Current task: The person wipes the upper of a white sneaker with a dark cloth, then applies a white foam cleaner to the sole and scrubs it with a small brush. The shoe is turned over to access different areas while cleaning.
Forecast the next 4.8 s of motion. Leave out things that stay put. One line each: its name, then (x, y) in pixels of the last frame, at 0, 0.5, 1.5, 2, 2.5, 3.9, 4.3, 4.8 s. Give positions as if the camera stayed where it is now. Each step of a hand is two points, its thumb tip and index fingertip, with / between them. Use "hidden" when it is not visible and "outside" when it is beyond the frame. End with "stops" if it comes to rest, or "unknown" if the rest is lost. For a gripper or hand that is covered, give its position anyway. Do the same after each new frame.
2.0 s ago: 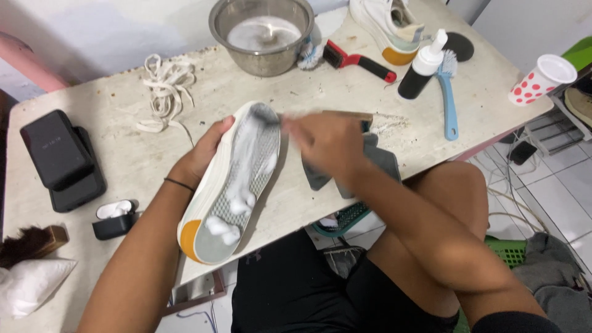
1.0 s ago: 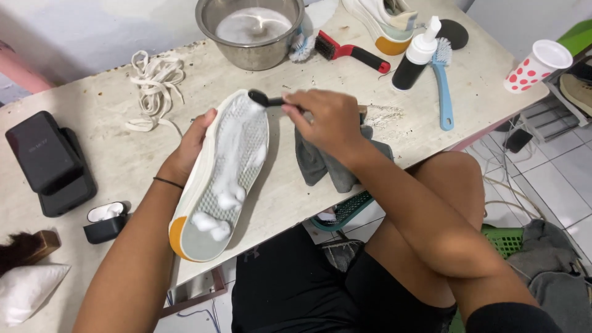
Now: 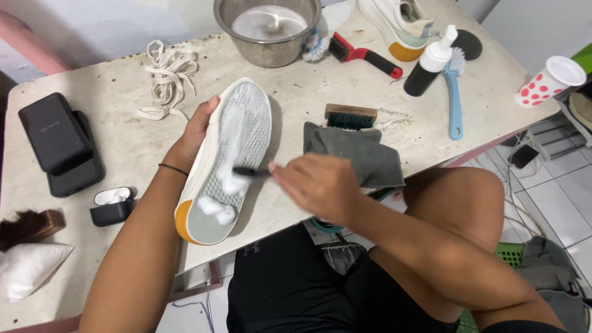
small black toothbrush: (262, 173) (258, 170) (268, 131) (266, 150) (249, 191) (252, 175) (227, 219) (222, 221)
left hand: (214, 107)/(253, 112) (212, 99)/(251, 107) (222, 101)/(252, 112) (212, 98)/(241, 103) (206, 101)/(247, 102) (215, 103)/(255, 110) stops
right hand: (277, 176)/(276, 175) (271, 174)/(273, 173) (274, 137)/(282, 133) (278, 147)/(291, 156) (262, 187)/(271, 193) (267, 176)/(276, 177) (242, 219)/(242, 216) (239, 222)/(234, 221)

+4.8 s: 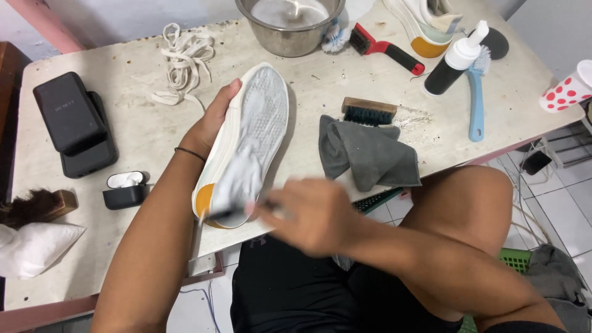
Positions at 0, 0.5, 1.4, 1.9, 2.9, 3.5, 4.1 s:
small black toothbrush: (239, 210) (246, 200) (259, 192) (267, 189) (258, 204) (248, 217) (246, 218)
left hand: (230, 88)/(273, 100) (228, 87)/(268, 97) (231, 88)/(270, 96) (228, 87)/(268, 92) (222, 82)/(263, 85) (240, 85)/(275, 97) (239, 84)/(272, 103)
right hand: (256, 212)/(252, 210) (263, 204)/(259, 201) (280, 195)/(278, 196) (285, 194)/(285, 193) (280, 202)/(284, 201) (262, 214)/(266, 215) (263, 217)/(260, 215)

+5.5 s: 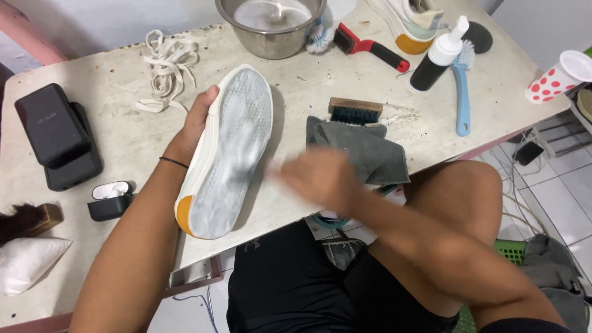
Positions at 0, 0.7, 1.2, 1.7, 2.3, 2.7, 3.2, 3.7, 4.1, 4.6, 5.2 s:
white sneaker with orange heel: (226, 153) (226, 153) (225, 154) (228, 160) (232, 163) (232, 163) (234, 160) (233, 164) (237, 166) stops
small black toothbrush: (256, 173) (286, 114) (288, 111) (281, 106) (241, 211) (252, 176) (270, 126) (264, 135) (282, 105) (262, 148) (273, 154)
left hand: (212, 93)/(252, 93) (212, 97)/(248, 97) (212, 97)/(246, 101) (218, 99)/(247, 106) (228, 98)/(257, 113) (229, 94)/(262, 110) (232, 94)/(269, 115) (231, 93)/(273, 125) (245, 96)/(274, 119) (235, 99)/(261, 127) (238, 100)/(263, 125)
right hand: (277, 175)/(283, 174) (294, 127)/(302, 127) (298, 122)/(304, 121) (296, 121)/(306, 130) (260, 210)/(251, 209) (270, 180)/(275, 180) (285, 136)/(287, 132) (277, 142)/(279, 140) (294, 117)/(300, 114) (274, 152)/(278, 150) (280, 153)/(289, 156)

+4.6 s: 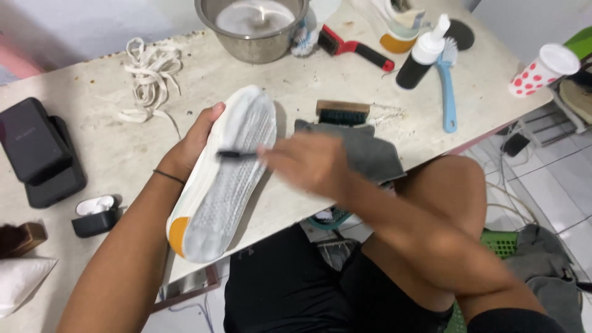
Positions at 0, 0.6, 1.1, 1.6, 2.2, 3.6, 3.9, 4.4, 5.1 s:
small black toothbrush: (250, 155) (262, 160) (280, 113) (263, 171) (262, 170) (263, 177) (252, 196) (286, 116) (280, 114)
left hand: (221, 106)/(250, 133) (224, 107)/(251, 131) (212, 100)/(244, 111) (215, 105)/(242, 114) (214, 101)/(246, 111) (217, 104)/(246, 116) (218, 105)/(246, 119) stops
right hand: (263, 158)/(267, 156) (269, 159)/(278, 162) (291, 119)/(302, 125) (283, 172)/(293, 176) (277, 172)/(294, 178) (278, 181)/(287, 183) (272, 197)/(271, 196) (291, 127)/(297, 118) (284, 127)/(293, 124)

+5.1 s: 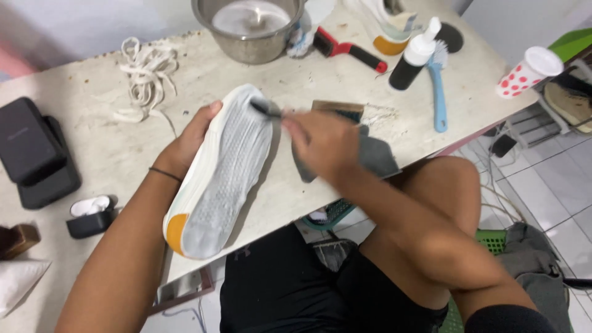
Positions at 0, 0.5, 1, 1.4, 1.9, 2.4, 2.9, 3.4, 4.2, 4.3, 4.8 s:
small black toothbrush: (277, 115) (248, 172) (274, 115) (267, 127) (271, 113) (251, 157) (273, 105) (254, 164) (277, 102) (257, 136) (272, 118)
left hand: (218, 104)/(246, 121) (221, 105)/(249, 133) (220, 106)/(246, 125) (225, 106)/(247, 126) (218, 108)/(242, 127) (224, 105)/(249, 130) (226, 104)/(252, 129) (229, 104)/(251, 128) (232, 99)/(255, 126) (227, 107)/(250, 135) (211, 101)/(248, 110)
right hand: (281, 127)/(290, 125) (264, 173)/(269, 174) (287, 127)/(287, 123) (280, 145)/(280, 137) (288, 127)/(283, 118) (268, 167)/(264, 160) (266, 170)/(261, 163) (271, 166)/(267, 163) (282, 113)/(282, 102) (276, 128)/(274, 120) (283, 126)/(287, 129)

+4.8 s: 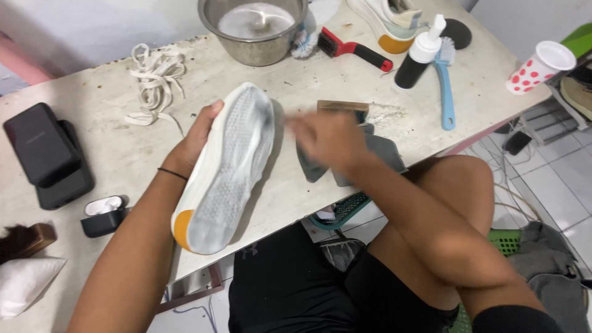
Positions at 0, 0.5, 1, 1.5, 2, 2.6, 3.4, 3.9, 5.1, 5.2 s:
small black toothbrush: (277, 120) (268, 179) (283, 144) (230, 231) (258, 155) (242, 183) (226, 242) (228, 208) (260, 183) (244, 228)
left hand: (218, 104)/(254, 112) (220, 105)/(247, 120) (217, 102)/(247, 116) (223, 103)/(249, 128) (220, 101)/(254, 115) (213, 101)/(253, 105) (215, 101)/(255, 112) (212, 99)/(252, 107) (217, 101)/(247, 115) (214, 97)/(251, 113)
right hand: (288, 128)/(292, 131) (275, 180)/(286, 187) (292, 156)/(291, 148) (248, 230)/(239, 227) (269, 170)/(265, 158) (257, 193)/(249, 183) (242, 243)/(239, 238) (245, 213)/(241, 211) (270, 189)/(267, 180) (260, 230)/(256, 228)

